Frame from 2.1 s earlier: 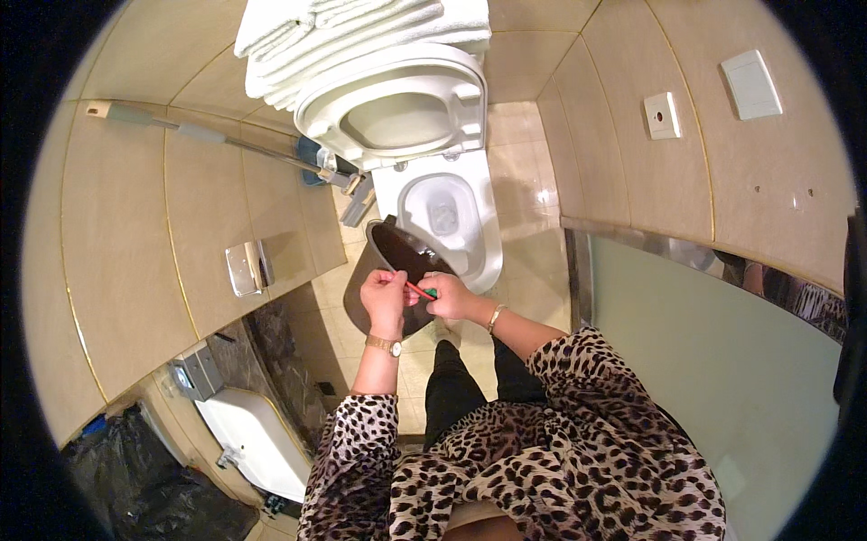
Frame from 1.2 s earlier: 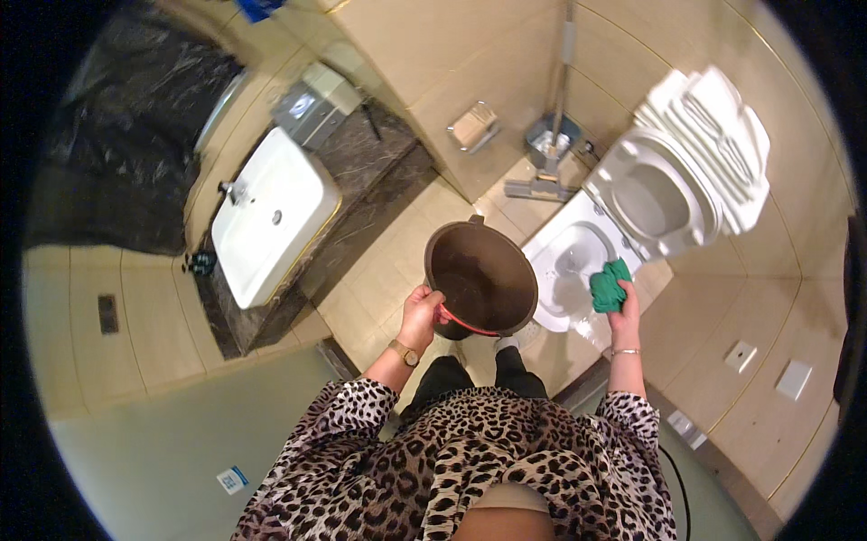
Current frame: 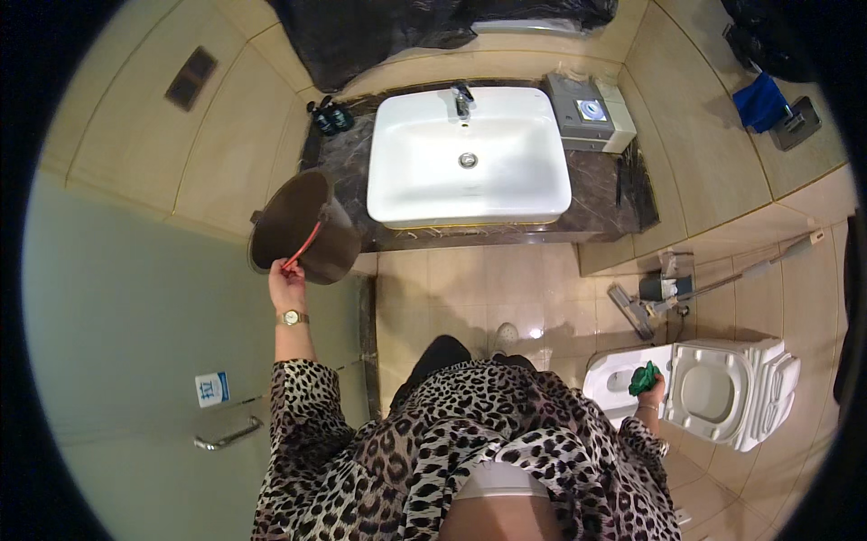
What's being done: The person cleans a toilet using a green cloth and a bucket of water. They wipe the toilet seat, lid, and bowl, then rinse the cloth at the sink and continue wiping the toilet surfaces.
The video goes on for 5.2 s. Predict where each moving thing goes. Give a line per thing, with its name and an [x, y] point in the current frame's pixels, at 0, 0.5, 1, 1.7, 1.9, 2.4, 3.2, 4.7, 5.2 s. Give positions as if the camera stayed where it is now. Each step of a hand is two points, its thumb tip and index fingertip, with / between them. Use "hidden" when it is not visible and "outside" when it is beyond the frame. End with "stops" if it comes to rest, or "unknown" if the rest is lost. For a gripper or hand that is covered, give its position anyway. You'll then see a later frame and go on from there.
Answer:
brown bucket with red handle: [303, 229] [317, 202] [309, 160] stops
green cloth: [643, 379] [646, 382] [632, 316] [473, 157] [454, 161] [469, 159] [489, 144] [480, 159] [470, 161]
left hand: [280, 257]/[282, 260] [300, 249]/[305, 251] [417, 224]/[424, 227] [446, 154]/[443, 150] [424, 127]/[426, 124] [477, 128]/[482, 119] [431, 135]/[439, 132] [471, 138]/[484, 151] [475, 178]/[474, 171]
right hand: [655, 370]/[652, 363] [656, 378]/[653, 371] [646, 312]/[645, 302] [510, 160]/[517, 158] [506, 158]/[505, 159] [491, 162]/[479, 178] [533, 136]/[533, 142] [508, 143]/[507, 143] [473, 142]/[468, 137]

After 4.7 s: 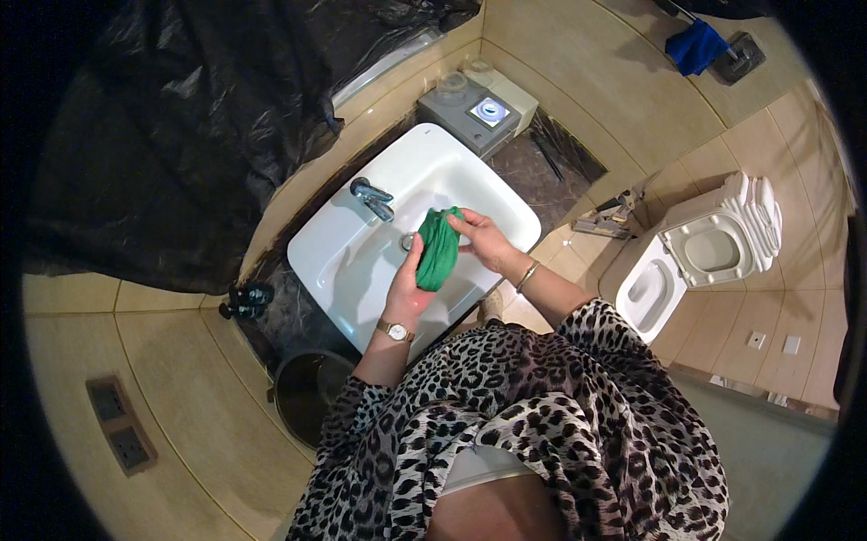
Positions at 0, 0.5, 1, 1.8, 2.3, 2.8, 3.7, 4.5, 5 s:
green cloth: [436, 248] [423, 251] [410, 254] [418, 249] [412, 249] [389, 271] [388, 258] [392, 251] [419, 239]
left hand: [415, 236]/[434, 238] [442, 265]/[433, 256] [413, 253]/[420, 249] [428, 262]/[422, 258] [421, 258]/[412, 233] [387, 241]/[401, 253] [397, 268]/[393, 253] [383, 257]/[389, 244] [405, 251]/[401, 233]
right hand: [449, 216]/[444, 213] [412, 231]/[404, 228] [425, 231]/[411, 205] [433, 243]/[422, 235] [421, 264]/[414, 242] [414, 267]/[402, 227] [406, 257]/[399, 247] [392, 280]/[392, 276] [427, 240]/[424, 223]

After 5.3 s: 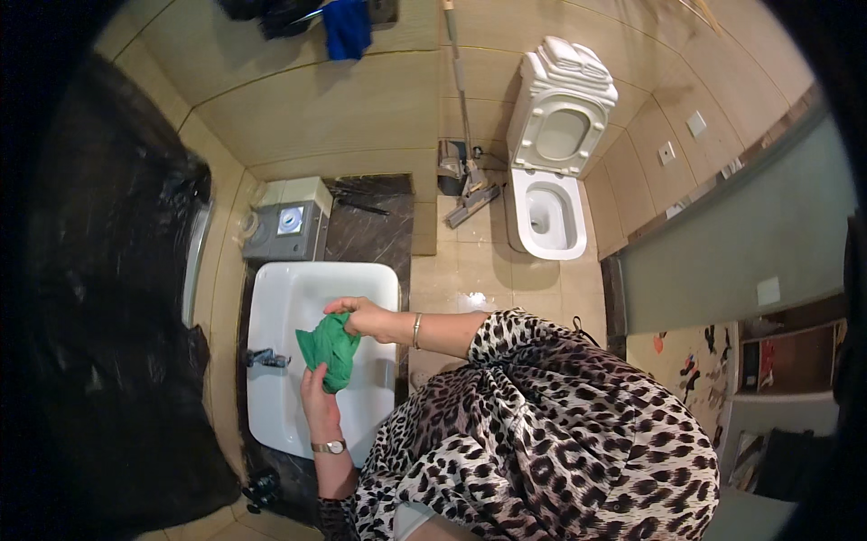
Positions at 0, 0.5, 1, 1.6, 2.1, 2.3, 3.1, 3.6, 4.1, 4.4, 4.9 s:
green cloth: [329, 349] [366, 282] [437, 209] [487, 199] [518, 188] [543, 196] [557, 259] [564, 227] [572, 237] [570, 251] [564, 311]
left hand: [315, 361]/[317, 351] [352, 280]/[360, 276] [395, 190]/[407, 187] [488, 183]/[496, 162] [493, 189]/[497, 173] [522, 185]/[515, 185] [516, 249]/[517, 241] [488, 257]/[487, 254] [495, 267]/[496, 265] [495, 265]/[495, 265] [488, 278]/[488, 278]
right hand: [341, 332]/[322, 314] [372, 285]/[378, 262] [471, 210]/[467, 215] [496, 226]/[496, 222] [537, 200]/[549, 194] [558, 196]/[572, 203] [581, 258]/[570, 251] [543, 231]/[559, 221] [544, 230]/[558, 217] [561, 255]/[572, 247] [538, 307]/[548, 298]

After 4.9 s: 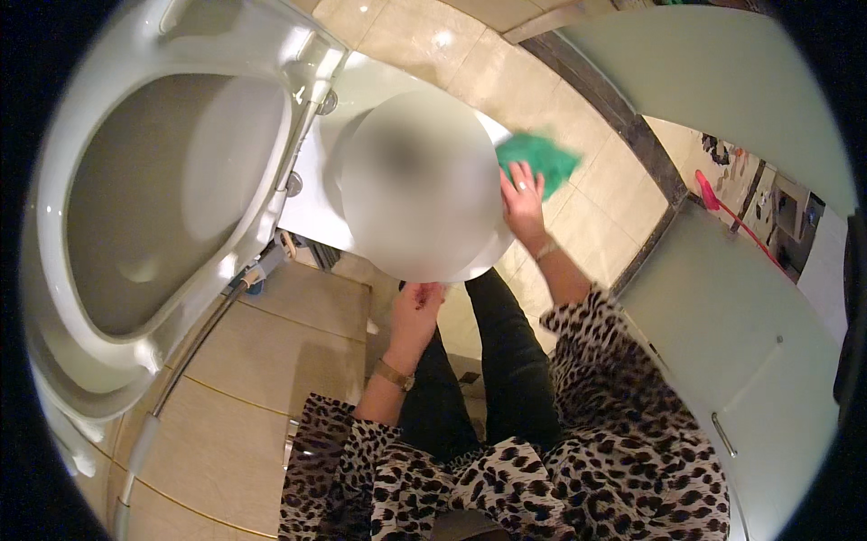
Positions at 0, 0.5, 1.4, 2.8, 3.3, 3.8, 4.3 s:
green cloth: [536, 161] [465, 257] [367, 98] outside [210, 49] [246, 219] [312, 197]
left hand: [439, 288]/[437, 279] [395, 282]/[392, 277] [331, 262]/[346, 260] [106, 264]/[57, 199] [125, 318]/[61, 192] [122, 321]/[61, 199] [113, 290]/[60, 187]
right hand: [505, 193]/[502, 170] [436, 283]/[439, 248] [388, 98]/[381, 85] [167, 81]/[199, 9] [147, 163]/[142, 106] [252, 275]/[221, 269] [300, 210]/[304, 183]

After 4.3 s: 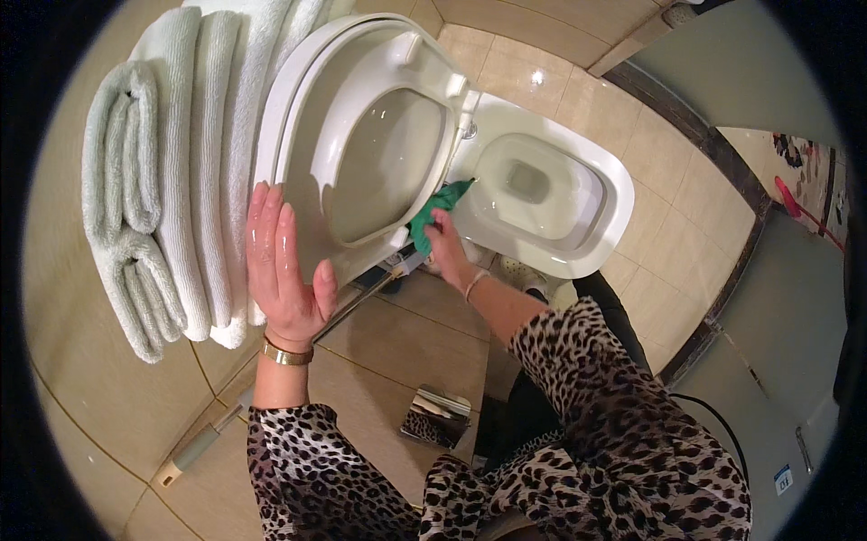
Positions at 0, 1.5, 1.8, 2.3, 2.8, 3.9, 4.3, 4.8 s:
green cloth: [436, 215] [478, 106] [422, 240] [335, 193] [463, 168] [612, 197] [475, 125] [483, 101]
white toilet seat: [381, 160] [381, 160] [381, 160] [381, 160] [345, 175] [512, 199] stops
left hand: [327, 254]/[291, 193] [312, 236]/[294, 192] [311, 246]/[293, 202] [320, 247]/[291, 197] [330, 254]/[309, 215] [517, 255]/[471, 229] [509, 251]/[450, 224] [512, 252]/[454, 225]
right hand: [426, 226]/[429, 204] [478, 102]/[479, 95] [415, 230]/[419, 232] [327, 220]/[328, 193] [483, 151]/[469, 144] [607, 228]/[610, 218] [493, 158]/[480, 154] [468, 123]/[469, 97]

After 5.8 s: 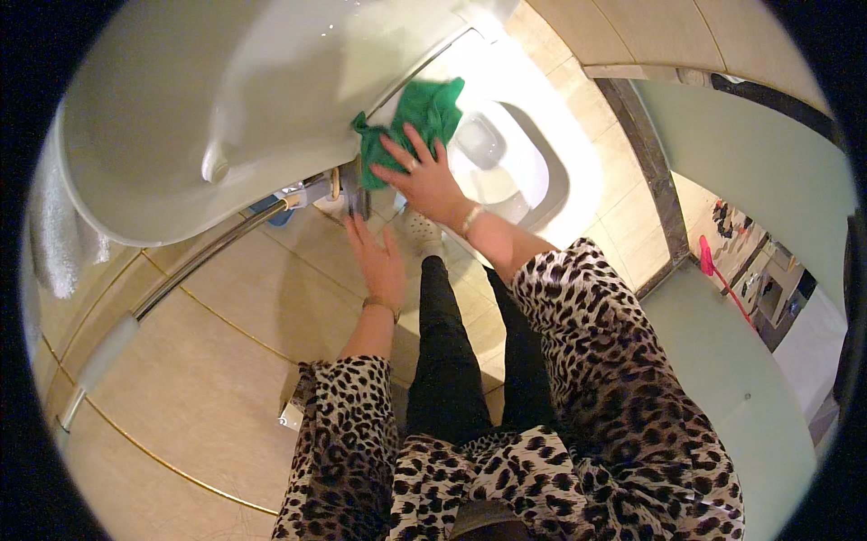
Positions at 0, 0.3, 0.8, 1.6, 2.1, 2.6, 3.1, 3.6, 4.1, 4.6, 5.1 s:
green cloth: [410, 128] [496, 243] [462, 231] [547, 204] [562, 182] [379, 108] [431, 84] [429, 19] [443, 32] outside outside
left hand: [389, 230]/[359, 213] [395, 188]/[372, 162] [388, 191]/[346, 179] [382, 194]/[362, 195] [377, 193]/[361, 200] [393, 194]/[381, 195] [409, 195]/[339, 194] [417, 192]/[339, 198] [414, 191]/[337, 194] [413, 197]/[341, 202] [409, 193]/[338, 202]
right hand: [403, 186]/[379, 171] [491, 280]/[470, 270] [455, 274]/[442, 265] [528, 223]/[520, 216] [539, 207]/[559, 175] [373, 149]/[355, 122] [418, 135]/[397, 110] outside [447, 18]/[460, 11] outside [216, 64]/[162, 21]

